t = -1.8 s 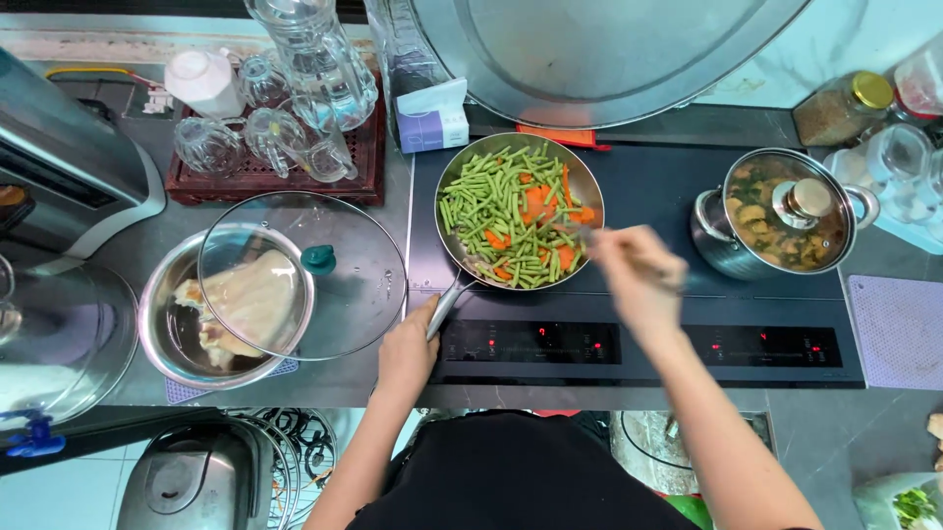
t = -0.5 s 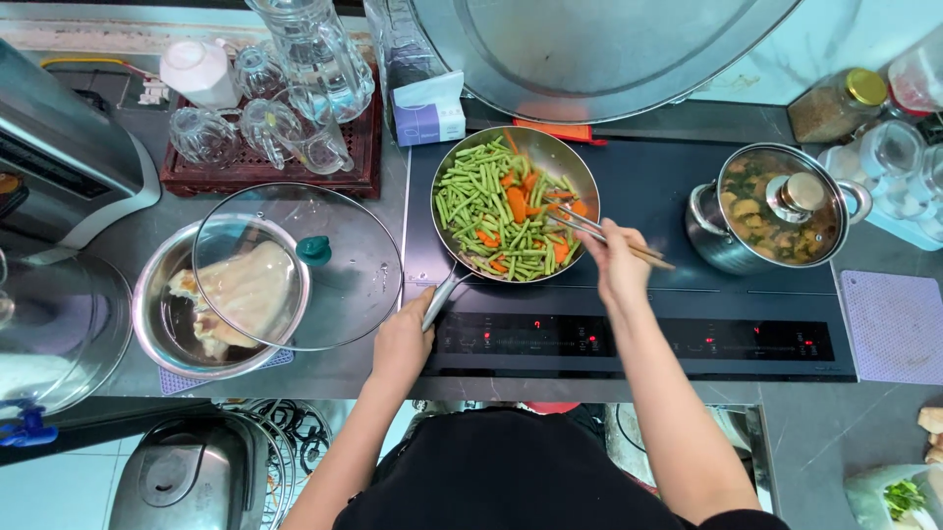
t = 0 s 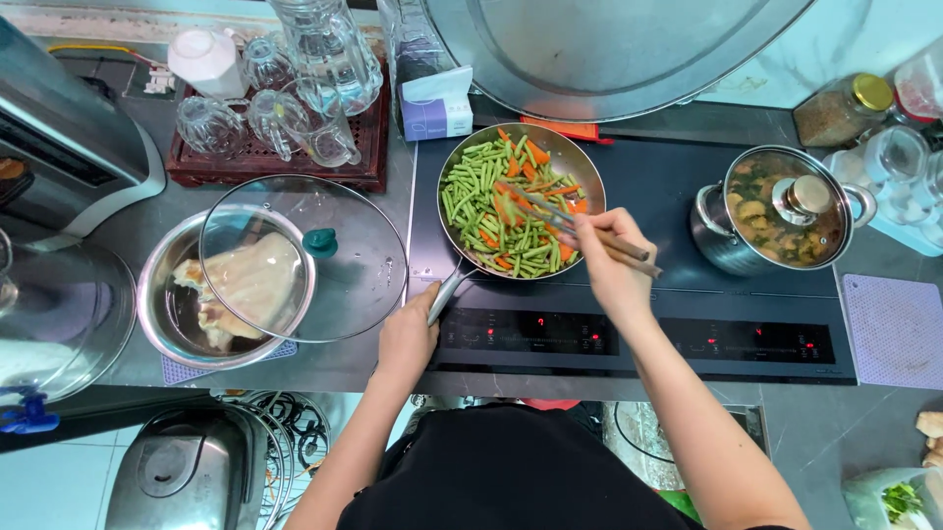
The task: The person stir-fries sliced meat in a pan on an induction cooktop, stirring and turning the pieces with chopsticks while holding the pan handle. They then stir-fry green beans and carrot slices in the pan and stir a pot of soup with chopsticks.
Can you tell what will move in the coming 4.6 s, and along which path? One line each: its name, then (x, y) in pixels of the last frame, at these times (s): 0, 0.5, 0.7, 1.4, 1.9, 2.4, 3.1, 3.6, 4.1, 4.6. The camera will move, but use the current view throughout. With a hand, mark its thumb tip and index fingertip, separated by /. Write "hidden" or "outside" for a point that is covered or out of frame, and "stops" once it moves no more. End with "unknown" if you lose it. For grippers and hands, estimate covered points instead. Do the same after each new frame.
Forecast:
pair of long metal chopsticks with wooden handles: (581, 231) (517, 295) (540, 288) (531, 240) (578, 270) (551, 274) (615, 209) (635, 247) (607, 213) (550, 228)
right hand: (580, 219)/(584, 227) (505, 293)/(510, 285) (529, 285)/(534, 278) (523, 235)/(531, 234) (569, 269)/(575, 269) (548, 265)/(555, 270) (621, 201)/(622, 203) (628, 241)/(627, 247) (611, 205)/(609, 208) (543, 215)/(550, 225)

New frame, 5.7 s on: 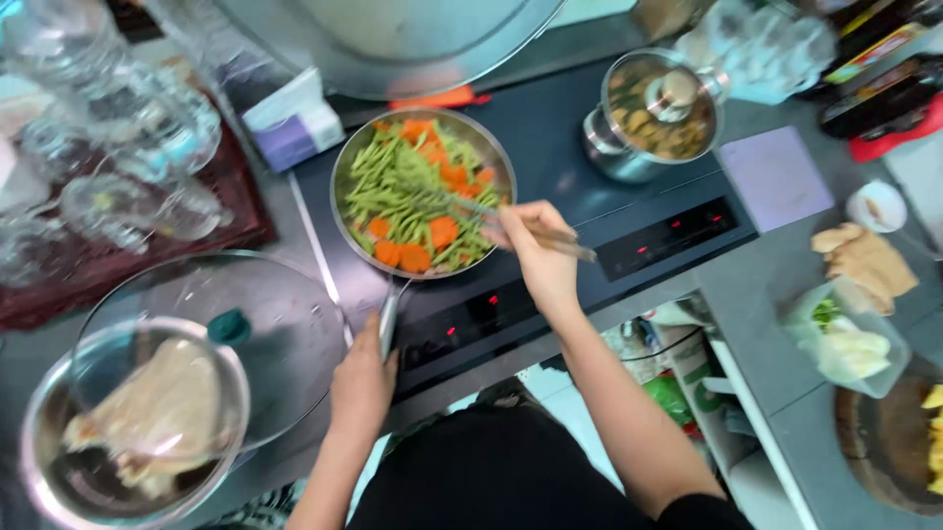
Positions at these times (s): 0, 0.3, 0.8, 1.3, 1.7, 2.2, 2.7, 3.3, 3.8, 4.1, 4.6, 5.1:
pair of long metal chopsticks with wooden handles: (501, 221) (743, 203) (729, 117) (790, 120) (748, 209) (817, 242) (822, 94) (693, 78) (707, 95) (769, 58) (712, 96) (723, 90)
small brown-tinted glass pot lid with metal knob: (660, 106) (660, 106) (664, 81) outside (790, 104) (808, 89) stops
left hand: (395, 352)/(370, 310) (403, 347)/(368, 309) (522, 214)/(507, 184) (575, 185)/(566, 160) (605, 151)/(600, 130) (603, 145)/(597, 127) (575, 109)/(559, 92) (566, 102)/(549, 97) stops
right hand: (506, 211)/(506, 219) (791, 153)/(736, 175) (644, 86)/(671, 62) (803, 34)/(775, 45) (763, 151)/(741, 153) (873, 190)/(842, 184) (897, 60)/(819, 75) (694, 84)/(697, 73) (709, 92)/(702, 92) (777, 42)/(761, 53) (715, 83)/(703, 93) (729, 67)/(714, 77)

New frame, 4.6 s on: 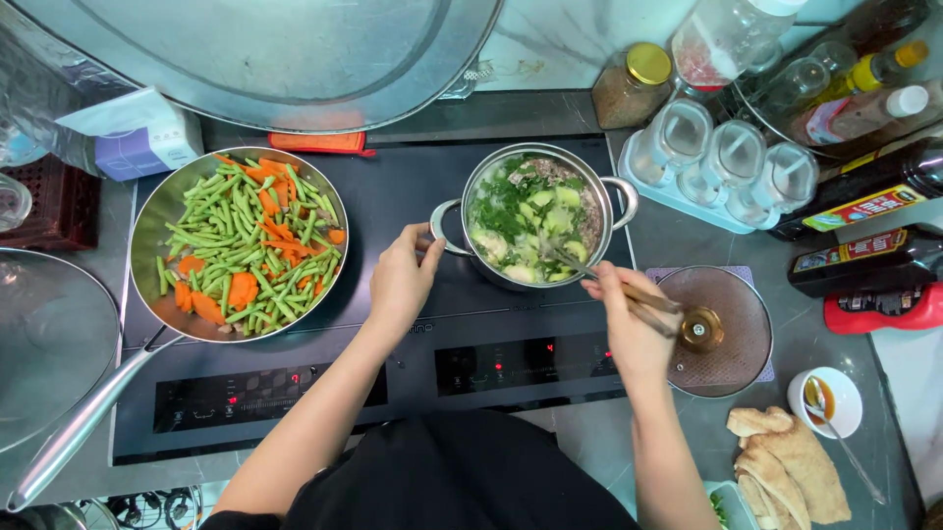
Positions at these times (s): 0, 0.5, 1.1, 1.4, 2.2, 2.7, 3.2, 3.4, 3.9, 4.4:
pair of long metal chopsticks with wooden handles: (607, 284) (615, 286) (598, 279) (663, 281) (680, 256) (635, 236) (621, 240) (593, 264) (566, 231) (625, 288)
right hand: (610, 272)/(601, 275) (624, 262)/(612, 263) (605, 266)/(596, 266) (663, 265)/(651, 272) (683, 241)/(680, 240) (634, 223)/(631, 223) (644, 223)/(635, 227) (598, 245)/(591, 246) (563, 214)/(562, 220) (612, 262)/(606, 271)

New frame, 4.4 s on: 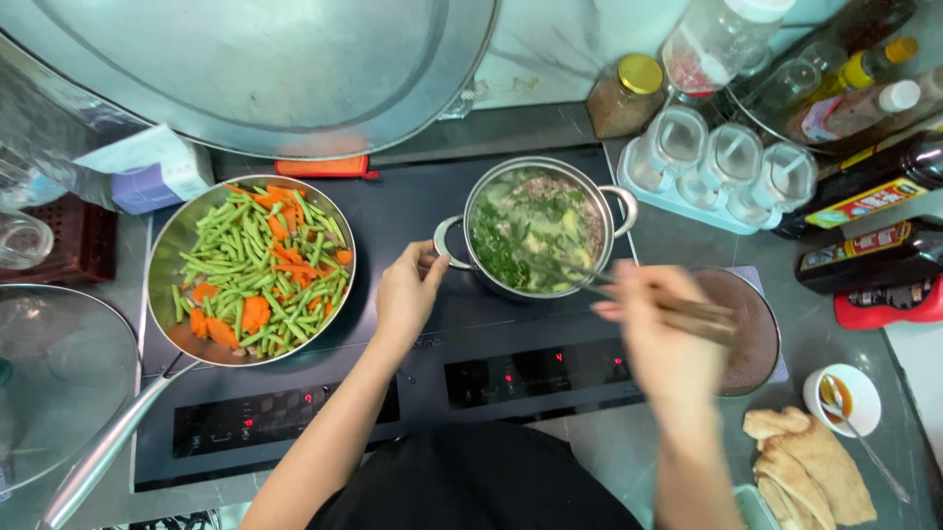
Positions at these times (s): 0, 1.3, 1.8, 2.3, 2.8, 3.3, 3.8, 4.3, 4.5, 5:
pair of long metal chopsticks with wooden handles: (634, 297) (598, 244) (601, 249) (667, 242) (621, 230) (605, 252) (586, 265) (582, 254) (573, 275) (540, 290)
right hand: (620, 272)/(614, 281) (589, 215)/(585, 232) (609, 229)/(607, 234) (668, 223)/(666, 223) (608, 229)/(609, 230) (603, 230)/(608, 241) (588, 243)/(587, 255) (568, 223)/(567, 233) (558, 251)/(558, 262) (540, 269)/(543, 277)

